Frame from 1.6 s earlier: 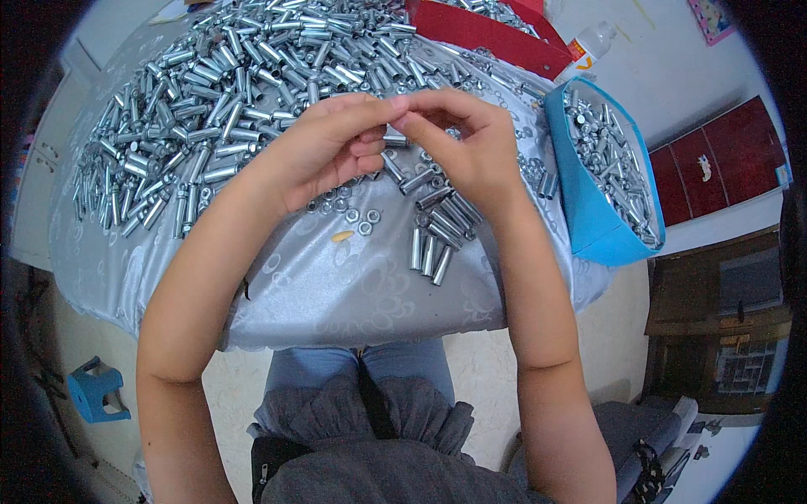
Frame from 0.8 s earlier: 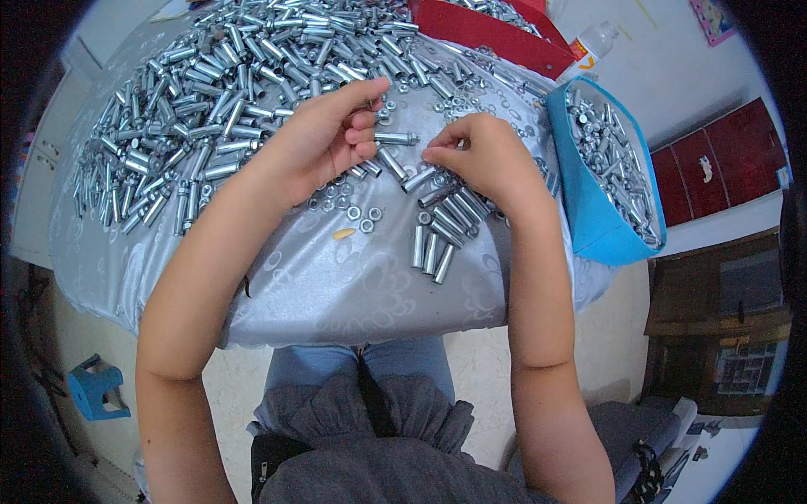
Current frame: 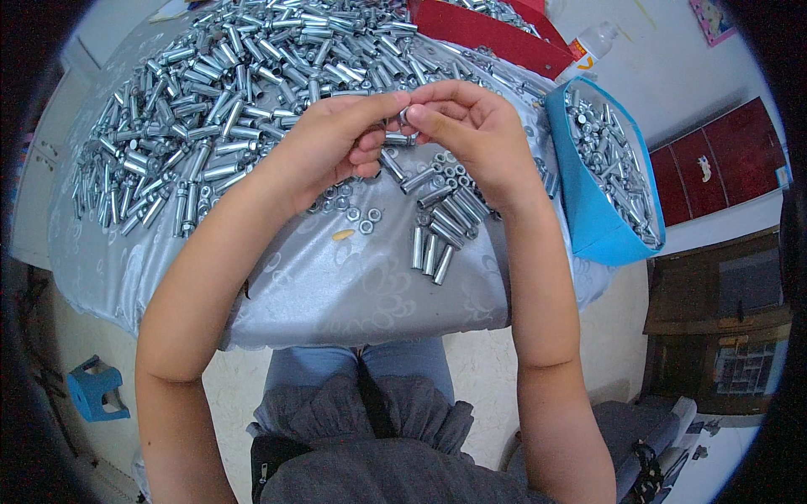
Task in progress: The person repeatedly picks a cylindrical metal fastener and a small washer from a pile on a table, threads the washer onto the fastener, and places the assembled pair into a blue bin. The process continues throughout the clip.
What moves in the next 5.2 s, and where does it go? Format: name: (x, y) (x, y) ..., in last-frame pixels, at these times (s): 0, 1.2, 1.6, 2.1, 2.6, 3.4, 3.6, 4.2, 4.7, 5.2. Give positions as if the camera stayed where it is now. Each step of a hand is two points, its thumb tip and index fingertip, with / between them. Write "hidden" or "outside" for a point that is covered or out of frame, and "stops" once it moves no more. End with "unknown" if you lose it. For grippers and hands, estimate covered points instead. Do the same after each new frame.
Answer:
silver sleeved anchor bolt: (390, 121) (372, 115) (371, 116) (373, 123) (378, 128) (383, 125) (394, 132) hidden hidden hidden
left hand: (401, 94)/(393, 126) (375, 62)/(386, 107) (378, 62)/(387, 108) (389, 71)/(377, 115) (391, 75)/(389, 120) (395, 80)/(383, 122) (405, 97)/(385, 119) (439, 269)/(430, 255) (306, 48)/outside (406, 205)/(419, 175)
right hand: (416, 109)/(409, 97) (406, 140)/(409, 126) (404, 135)/(410, 107) (403, 144)/(411, 111) (410, 152)/(419, 123) (398, 127)/(406, 142) (408, 114)/(410, 159) (497, 63)/(480, 91) (497, 61)/(484, 85) (525, 59)/(512, 76)

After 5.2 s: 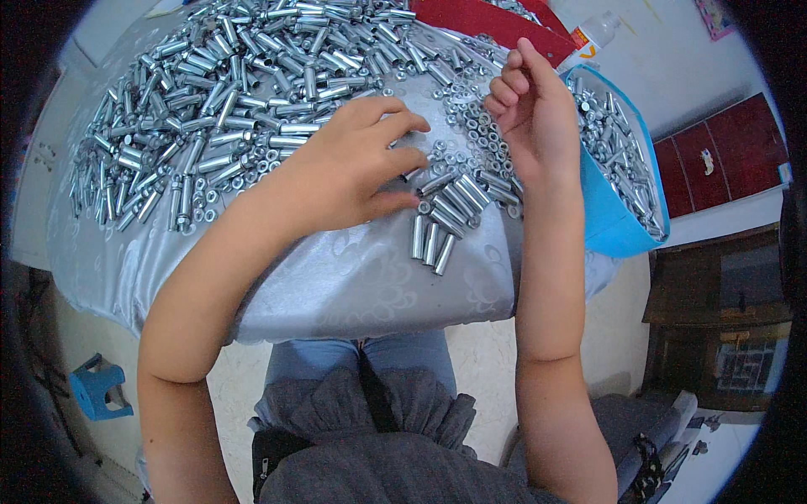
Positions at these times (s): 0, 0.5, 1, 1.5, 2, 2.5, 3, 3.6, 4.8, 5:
silver metal sleeve: (417, 167) (417, 167) (400, 116) (415, 103) (421, 101) (415, 110) (418, 113) (412, 110) (347, 92) (347, 94)
silver threaded bolt: hidden hidden hidden hidden hidden hidden (376, 123) (365, 106) hidden hidden
left hand: (406, 193)/(419, 162) (401, 178)/(402, 156) (398, 134)/(390, 112) (348, 90)/(350, 75) (255, 82)/(241, 71) (278, 61)/(270, 50) (399, 126)/(396, 109) (393, 108)/(384, 102) (390, 75)/(390, 97) (377, 74)/(382, 98)
right hand: (527, 44)/(513, 61) (522, 53)/(510, 59) (423, 109)/(412, 100) (414, 116)/(413, 103) (418, 114)/(418, 99) (414, 124)/(408, 103) (417, 126)/(405, 106) (405, 128)/(406, 106) (466, 102)/(467, 91) (465, 119)/(464, 109)

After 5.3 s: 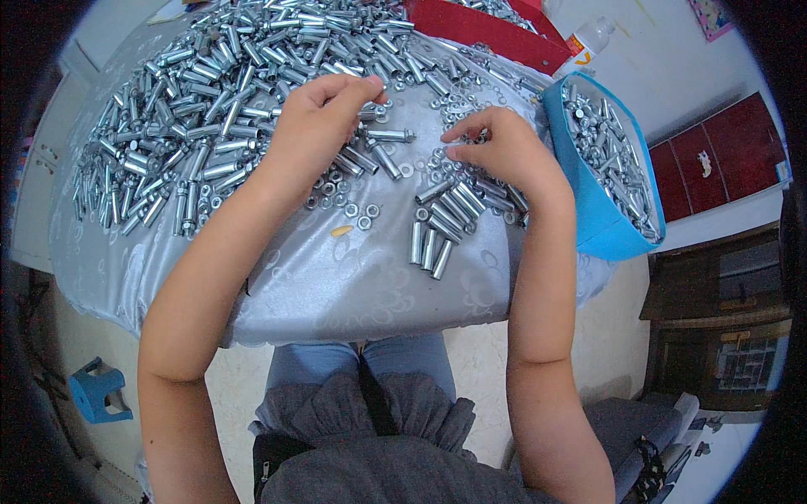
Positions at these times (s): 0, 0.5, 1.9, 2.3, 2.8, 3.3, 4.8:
small metal washer: hidden hidden (413, 113) (402, 107) (409, 93) hidden hidden
left hand: (377, 82)/(381, 105) (388, 97)/(389, 119) (404, 96)/(411, 131) (394, 86)/(398, 121) (399, 91)/(399, 123) (393, 96)/(399, 120) (401, 112)/(405, 139)
right hand: (457, 151)/(454, 136) (453, 157)/(460, 146) (422, 110)/(420, 101) (413, 111)/(411, 104) (428, 105)/(427, 95) (464, 159)/(487, 157) (419, 109)/(411, 109)

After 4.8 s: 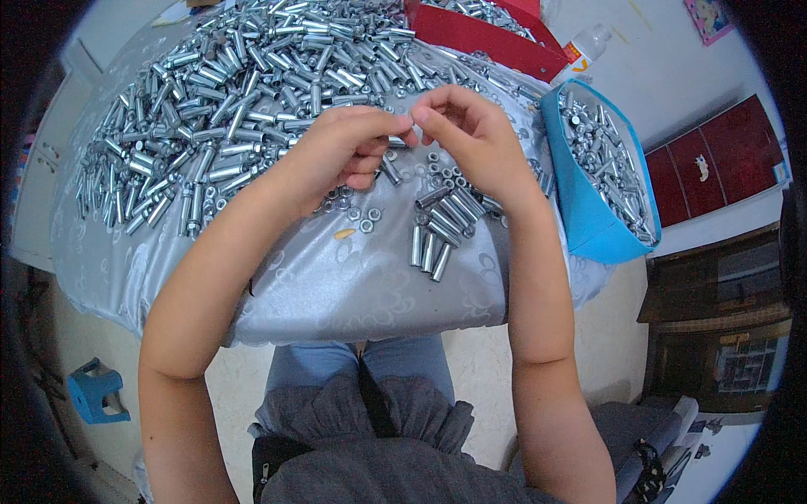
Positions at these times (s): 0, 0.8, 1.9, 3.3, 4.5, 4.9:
right hand: (420, 116)/(412, 116) (427, 133)/(430, 125) (445, 143)/(444, 131) (407, 130)/(406, 100) (403, 144)/(408, 113) (400, 154)/(410, 120)

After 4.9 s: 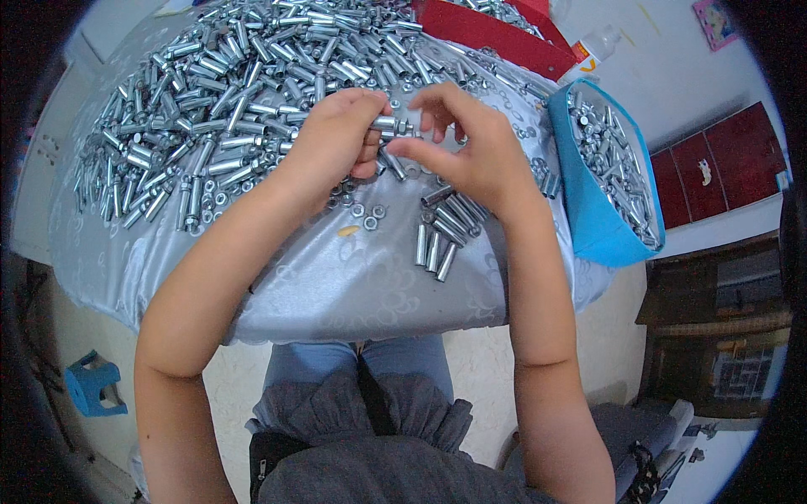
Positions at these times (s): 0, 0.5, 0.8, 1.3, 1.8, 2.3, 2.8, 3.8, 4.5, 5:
silver metal sleeve: (382, 123) (393, 121) (401, 122) hidden hidden hidden hidden hidden hidden hidden
left hand: (384, 95)/(388, 113) (385, 85)/(396, 111) (396, 89)/(395, 90) (438, 208)/(434, 195) (293, 8)/(256, 9) (243, 83)/(249, 72) (256, 90)/(253, 72) (264, 74)/(259, 63) (261, 74)/(258, 69) (291, 29)/(286, 40)
right hand: (407, 150)/(419, 115) (407, 138)/(417, 121) (410, 121)/(413, 141) (502, 64)/(483, 91) (501, 65)/(488, 90) (461, 170)/(485, 169) (454, 162)/(462, 150) (424, 119)/(429, 107) (415, 124)/(415, 114) (435, 102)/(433, 77)

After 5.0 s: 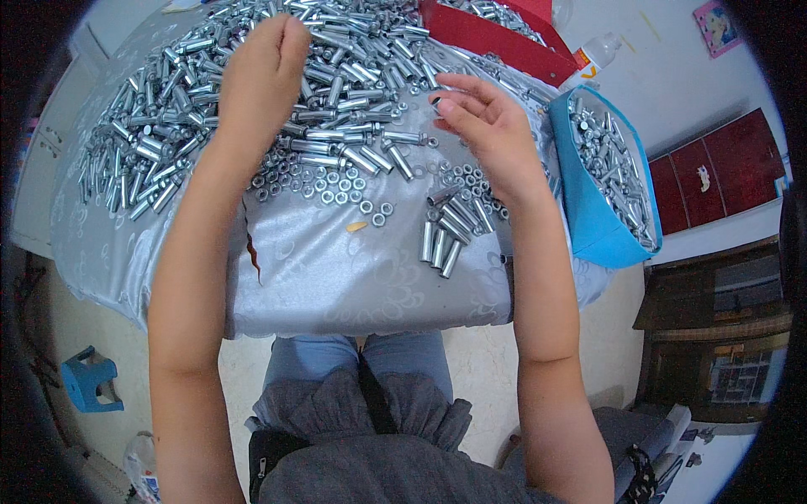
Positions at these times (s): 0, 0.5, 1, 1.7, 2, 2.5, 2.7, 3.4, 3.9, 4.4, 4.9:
silver metal sleeve: (438, 103) (434, 102) (439, 93) (447, 78) (444, 80) (438, 84) (429, 85) (425, 101) hidden hidden hidden
silver threaded bolt: hidden (397, 91) (394, 73) (384, 64) (390, 66) (396, 73) (403, 81) (406, 96) (409, 108) (401, 99) (405, 105)
left hand: (304, 31)/(297, 41) (378, 65)/(392, 84) (365, 52)/(384, 64) (352, 49)/(373, 56) (356, 52)/(379, 61) (373, 54)/(392, 65) (391, 71)/(406, 79) (417, 114)/(415, 107) (403, 93)/(401, 126) (389, 85)/(374, 115) (397, 90)/(393, 124)
right hand: (440, 105)/(438, 81) (460, 89)/(465, 68) (469, 84)/(475, 68) (477, 82)/(478, 71) (474, 84)/(471, 73) (468, 86)/(466, 75) (460, 88)/(459, 76) (442, 97)/(438, 86) (453, 95)/(446, 94) (464, 130)/(470, 125) (465, 134)/(475, 134)

